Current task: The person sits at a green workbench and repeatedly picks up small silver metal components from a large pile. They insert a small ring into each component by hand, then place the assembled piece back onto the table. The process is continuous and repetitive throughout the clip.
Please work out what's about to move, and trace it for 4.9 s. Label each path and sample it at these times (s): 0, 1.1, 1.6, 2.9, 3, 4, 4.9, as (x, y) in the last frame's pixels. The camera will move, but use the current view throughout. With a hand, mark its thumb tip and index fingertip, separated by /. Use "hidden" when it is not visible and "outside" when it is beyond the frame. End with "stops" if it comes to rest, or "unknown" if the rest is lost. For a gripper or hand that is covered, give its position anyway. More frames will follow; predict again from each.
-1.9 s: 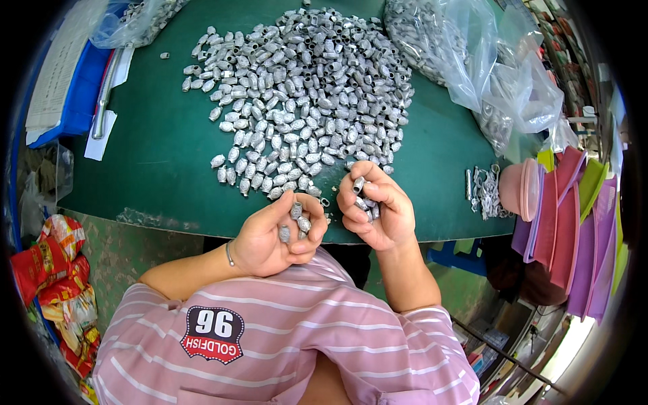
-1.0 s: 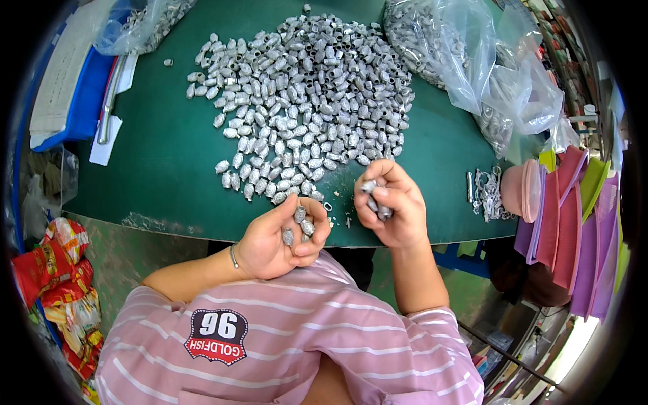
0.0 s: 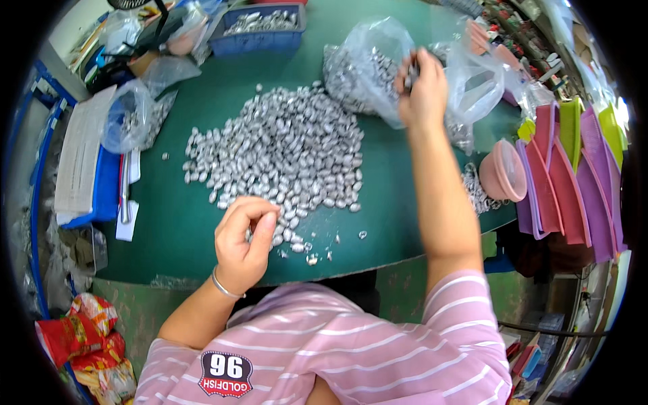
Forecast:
silver oval metal bead: hidden (324, 236) (324, 236) (324, 236) (326, 237) (341, 241) (335, 255)
left hand: (269, 216)/(274, 213) (300, 227)/(307, 223) (305, 249)/(309, 236) (319, 261)/(324, 254) (331, 261)/(336, 252) (326, 250)/(333, 237) (324, 253)/(326, 252)
right hand: (421, 58)/(411, 59) (348, 245)/(349, 232) (344, 254)/(344, 242) (354, 253)/(355, 242) (353, 254)/(353, 245) (358, 245)/(357, 240) (336, 260)/(336, 248)

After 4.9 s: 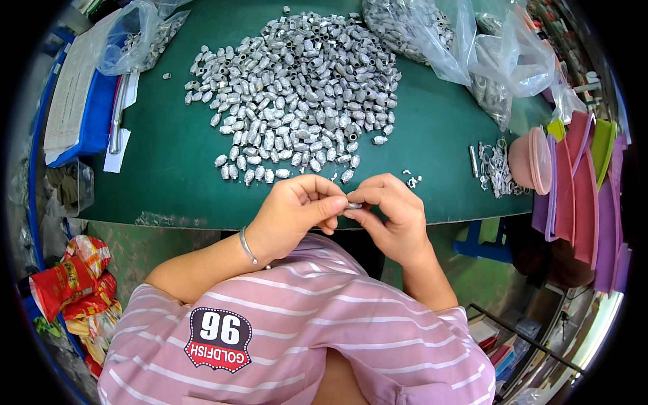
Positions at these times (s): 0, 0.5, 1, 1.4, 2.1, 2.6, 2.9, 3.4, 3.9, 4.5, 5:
handful of silver metal beads: hidden hidden (367, 186) (369, 184) (371, 181) (368, 177) (366, 175) (383, 178) (379, 168) (374, 158) (378, 147)
left hand: (341, 201)/(342, 200) (317, 189)/(325, 209) stops
right hand: (353, 212)/(356, 197) (361, 184)/(344, 171) (380, 185)/(366, 177) (364, 164)/(372, 156) (382, 175)/(370, 168) (350, 170)/(352, 159) (352, 182)/(356, 163) (391, 160)/(382, 164) (361, 154)/(359, 147) (385, 153)/(376, 146) (361, 139)/(362, 137)

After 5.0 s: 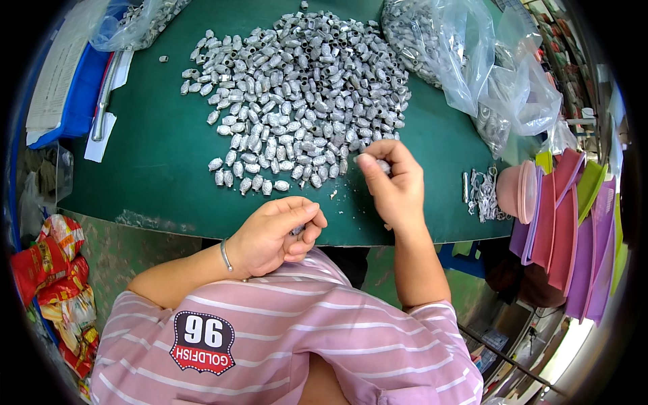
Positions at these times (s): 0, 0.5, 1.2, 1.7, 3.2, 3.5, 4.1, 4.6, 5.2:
handful of silver metal beads: (297, 230) (296, 229) (298, 230) (297, 230) (291, 199) (287, 205) hidden hidden hidden
handful of silver metal beads: (381, 166) (385, 177) (369, 157) (382, 177) hidden hidden hidden hidden (361, 181)
silver oval metal bead: hidden hidden hidden hidden (344, 190) (326, 205) (273, 206) stops
left hand: (312, 205)/(321, 226) (311, 205)/(319, 224) (313, 206)/(321, 225) (311, 205)/(322, 223) (326, 211)/(325, 189) (321, 209)/(317, 195) (251, 171)/(250, 174) (272, 162)/(267, 149) (275, 164)/(269, 141)
right hand: (364, 156)/(365, 154) (394, 163)/(385, 163) (347, 152)/(348, 148) (386, 144)/(379, 156) (361, 184)/(343, 184) (336, 186)/(315, 193) (313, 155)/(318, 148) (315, 160)/(314, 148) (343, 185)/(346, 167)

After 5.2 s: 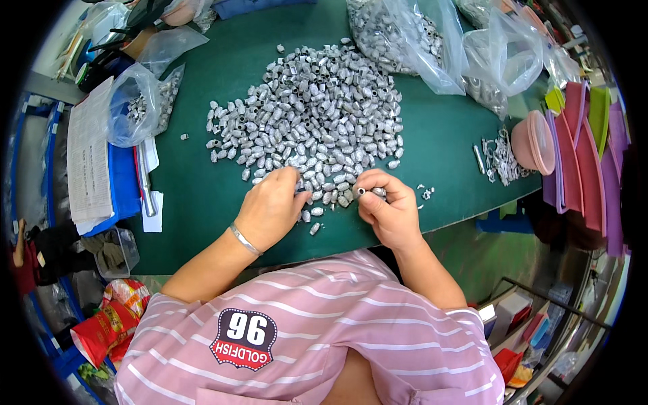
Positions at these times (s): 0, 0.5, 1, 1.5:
silver oval metal bead: (301, 185) (310, 199) (293, 197) hidden
left hand: (306, 195)/(296, 179) (329, 203)/(322, 196) (280, 200)/(286, 187) (297, 163)/(284, 161)
right hand: (362, 200)/(360, 184) (381, 175)/(368, 174) (384, 187)/(374, 180) (348, 160)/(347, 150)

